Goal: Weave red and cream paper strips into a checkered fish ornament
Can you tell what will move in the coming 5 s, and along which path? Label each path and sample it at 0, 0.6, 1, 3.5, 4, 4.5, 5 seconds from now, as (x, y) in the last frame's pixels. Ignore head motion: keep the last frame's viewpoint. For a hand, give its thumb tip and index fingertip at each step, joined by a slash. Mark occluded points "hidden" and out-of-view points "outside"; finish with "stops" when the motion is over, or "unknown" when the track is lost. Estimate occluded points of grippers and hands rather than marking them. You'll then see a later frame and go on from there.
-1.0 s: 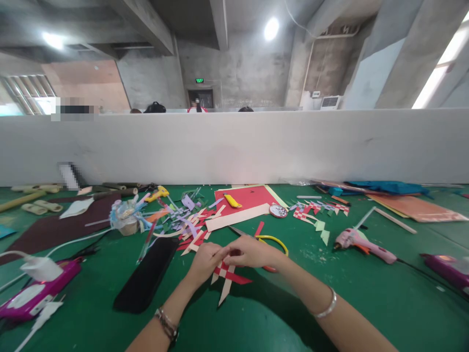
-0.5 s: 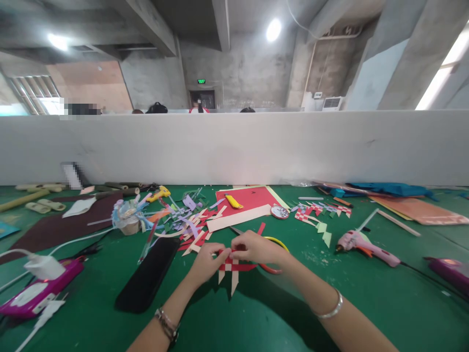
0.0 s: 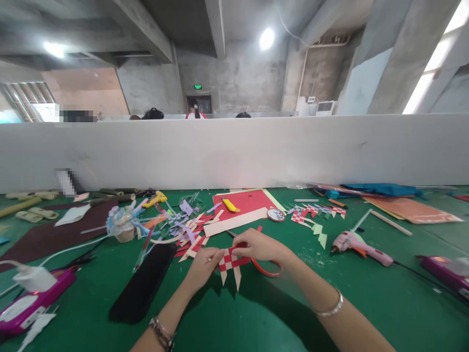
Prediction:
red and cream woven paper fish: (230, 260) (232, 283) (241, 294) (234, 281) stops
red and yellow handled scissors: (256, 255) (254, 249) (252, 251) (237, 210) stops
left hand: (226, 248)/(214, 269) (234, 267)/(223, 278) (238, 294)/(242, 287) (234, 289)/(239, 283) stops
right hand: (233, 252)/(236, 259) (257, 253)/(254, 250) (270, 266)/(263, 258) unknown

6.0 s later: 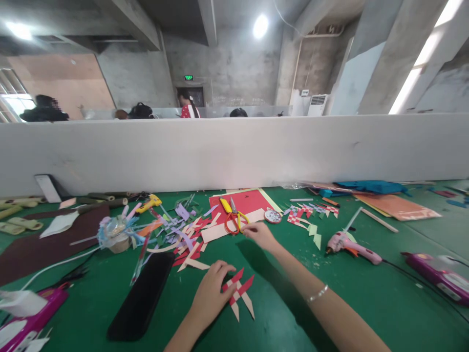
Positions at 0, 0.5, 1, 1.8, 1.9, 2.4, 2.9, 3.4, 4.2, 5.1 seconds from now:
left hand: (233, 284)/(237, 275) (242, 259)/(244, 259) (240, 257)/(240, 263) (239, 256)/(237, 261) (239, 257)/(237, 262) (240, 256)/(237, 266) (240, 255)/(237, 270) (241, 257)/(239, 265) (239, 257)/(237, 262) (237, 254)/(238, 257)
right hand: (241, 229)/(240, 229) (239, 254)/(229, 256) (238, 259)/(227, 261) (238, 260)/(224, 259) (237, 261)/(224, 259) (237, 260)/(229, 263) (238, 261)/(233, 265) (247, 247)/(246, 249) (272, 215)/(269, 213) (238, 253)/(233, 247)

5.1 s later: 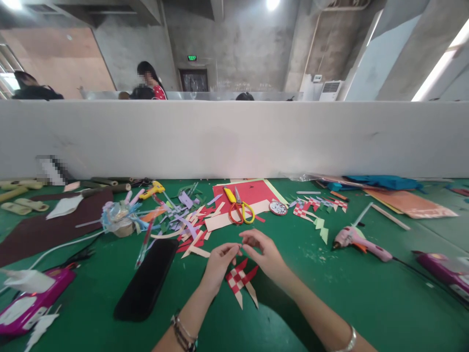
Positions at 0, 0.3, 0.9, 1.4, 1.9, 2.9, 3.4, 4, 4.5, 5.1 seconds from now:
left hand: (243, 245)/(243, 248) (246, 246)/(245, 253) (249, 251)/(247, 250) (248, 247)/(247, 249) (249, 248)/(246, 250) (245, 246)/(242, 247) (239, 248)/(240, 249) (237, 252)/(239, 255) (229, 261)/(228, 266) (226, 272)/(223, 278)
right hand: (244, 244)/(239, 238) (244, 249)/(237, 250) (248, 249)/(240, 251) (245, 249)/(235, 249) (245, 250)/(239, 251) (247, 251)/(237, 249) (249, 255)/(236, 250) (253, 262)/(241, 249) (251, 250)/(248, 251) (242, 274)/(239, 271)

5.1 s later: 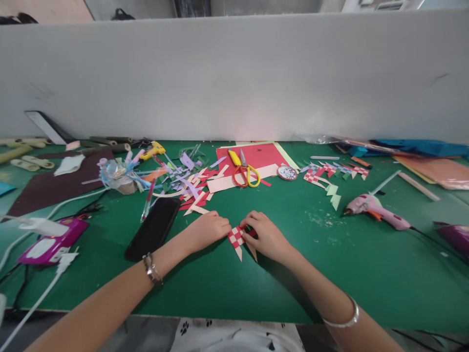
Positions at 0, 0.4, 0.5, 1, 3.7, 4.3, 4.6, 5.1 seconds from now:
pink hot glue gun: (368, 204) (368, 204) (368, 204) (368, 204) hidden (280, 179) (272, 187) (266, 194)
left hand: (226, 230)/(223, 235) (228, 232)/(224, 240) (227, 234)/(224, 240) (225, 235)/(231, 235) (220, 199)/(223, 199) (233, 203)/(232, 209) stops

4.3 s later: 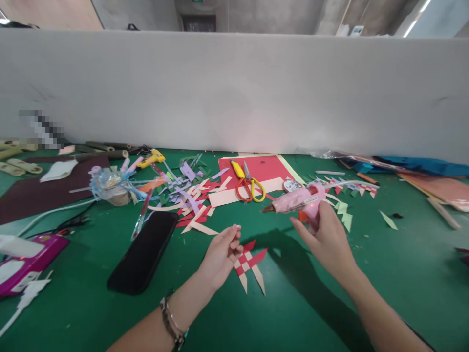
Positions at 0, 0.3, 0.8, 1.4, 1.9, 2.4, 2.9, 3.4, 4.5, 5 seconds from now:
pink hot glue gun: (298, 200) (288, 209) (282, 216) (283, 212) (283, 213) (283, 213) (282, 213) (262, 235) stops
left hand: (240, 223)/(239, 230) (240, 222)/(238, 230) (240, 225)/(236, 231) (231, 228)/(232, 226) (229, 227)/(231, 225) (228, 227)/(230, 226) (228, 226)/(230, 223) (219, 221)/(215, 222) stops
right hand: (294, 216)/(313, 223) (287, 224)/(307, 229) (288, 227)/(305, 234) (287, 225)/(305, 231) (287, 226)/(302, 230) (287, 225)/(302, 228) (286, 225)/(299, 227) (271, 246)/(277, 240) (271, 244)/(273, 240) (272, 244)/(273, 241)

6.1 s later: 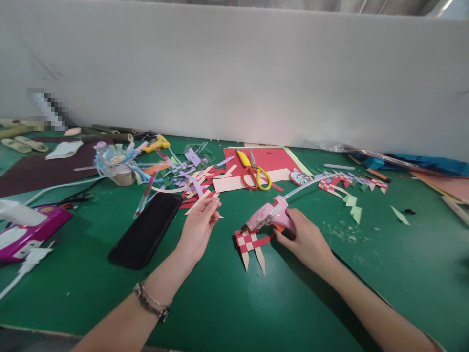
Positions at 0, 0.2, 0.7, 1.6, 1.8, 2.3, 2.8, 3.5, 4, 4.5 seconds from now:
pink hot glue gun: (268, 215) (269, 214) (268, 215) (269, 214) (270, 213) (280, 205) (317, 184) (352, 218) stops
left hand: (222, 201)/(218, 201) (231, 211)/(228, 210) (231, 226)/(233, 231) (233, 227)/(234, 234) (227, 220)/(228, 225) (227, 222)/(228, 225) (227, 226)/(229, 228) (234, 232)/(234, 237) (228, 232)/(233, 234) (230, 233)/(239, 236)
right hand: (277, 228)/(282, 224) (275, 227)/(282, 224) (275, 229)/(278, 222) (274, 227)/(280, 222) (274, 227)/(281, 223) (280, 220)/(288, 217) (312, 200)/(329, 203) (346, 234)/(369, 237) stops

